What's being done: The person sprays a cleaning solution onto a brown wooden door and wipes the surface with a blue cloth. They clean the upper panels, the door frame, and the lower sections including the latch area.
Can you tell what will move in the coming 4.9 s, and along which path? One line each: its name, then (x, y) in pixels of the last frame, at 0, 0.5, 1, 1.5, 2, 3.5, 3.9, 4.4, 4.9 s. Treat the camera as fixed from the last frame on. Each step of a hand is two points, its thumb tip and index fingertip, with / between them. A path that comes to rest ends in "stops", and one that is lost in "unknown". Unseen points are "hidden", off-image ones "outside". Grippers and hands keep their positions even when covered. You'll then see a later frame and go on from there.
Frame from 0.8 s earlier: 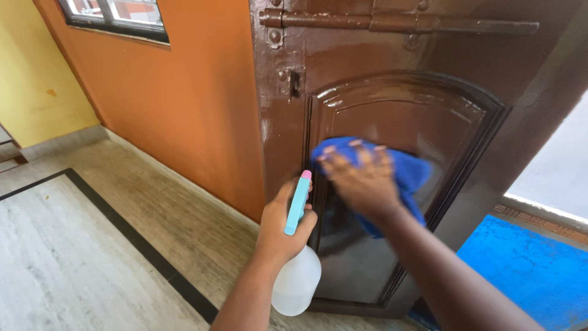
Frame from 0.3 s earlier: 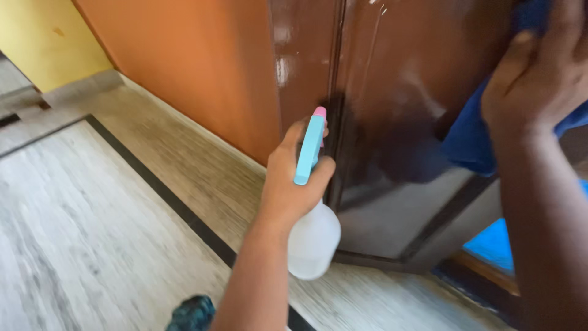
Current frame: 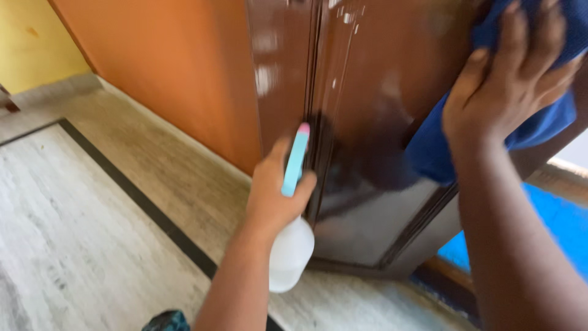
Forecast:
white spray bottle with turquoise and pink nozzle: (291, 223) (289, 220) (296, 220) (294, 218) (301, 222) (379, 227) (416, 226) (383, 237) (372, 255)
blue cleaning cloth: (501, 97) (373, 117) (411, 151) (453, 103) (377, 123) outside (552, 102) (440, 218) (515, 140)
left hand: (307, 169)/(295, 132) (300, 170)/(291, 143) (305, 172)/(300, 144) (306, 173)/(298, 136) (314, 172)/(309, 137) (413, 185)/(415, 156) (457, 189)/(458, 167) (410, 208)/(414, 183) (397, 228)/(398, 206)
right hand: (484, 57)/(514, 11) (326, 103)/(319, 73) (372, 141)/(365, 122) (442, 55)/(463, 25) (329, 110)/(318, 83) (550, 73)/(570, 44) (524, 91)/(547, 59) (424, 208)/(441, 195) (494, 128)/(516, 108)

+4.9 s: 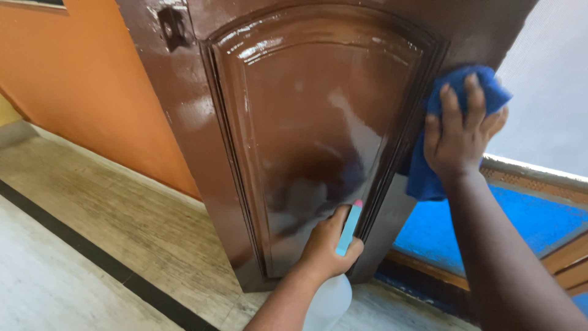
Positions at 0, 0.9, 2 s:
white spray bottle with turquoise and pink nozzle: (334, 274) (321, 302) (298, 319)
blue cleaning cloth: (452, 127) (387, 260) (359, 288)
left hand: (355, 239)/(353, 215) (340, 274)/(339, 241) (313, 293)/(311, 260)
right hand: (430, 118)/(446, 96) (391, 247)/(422, 241) (391, 266)/(386, 254)

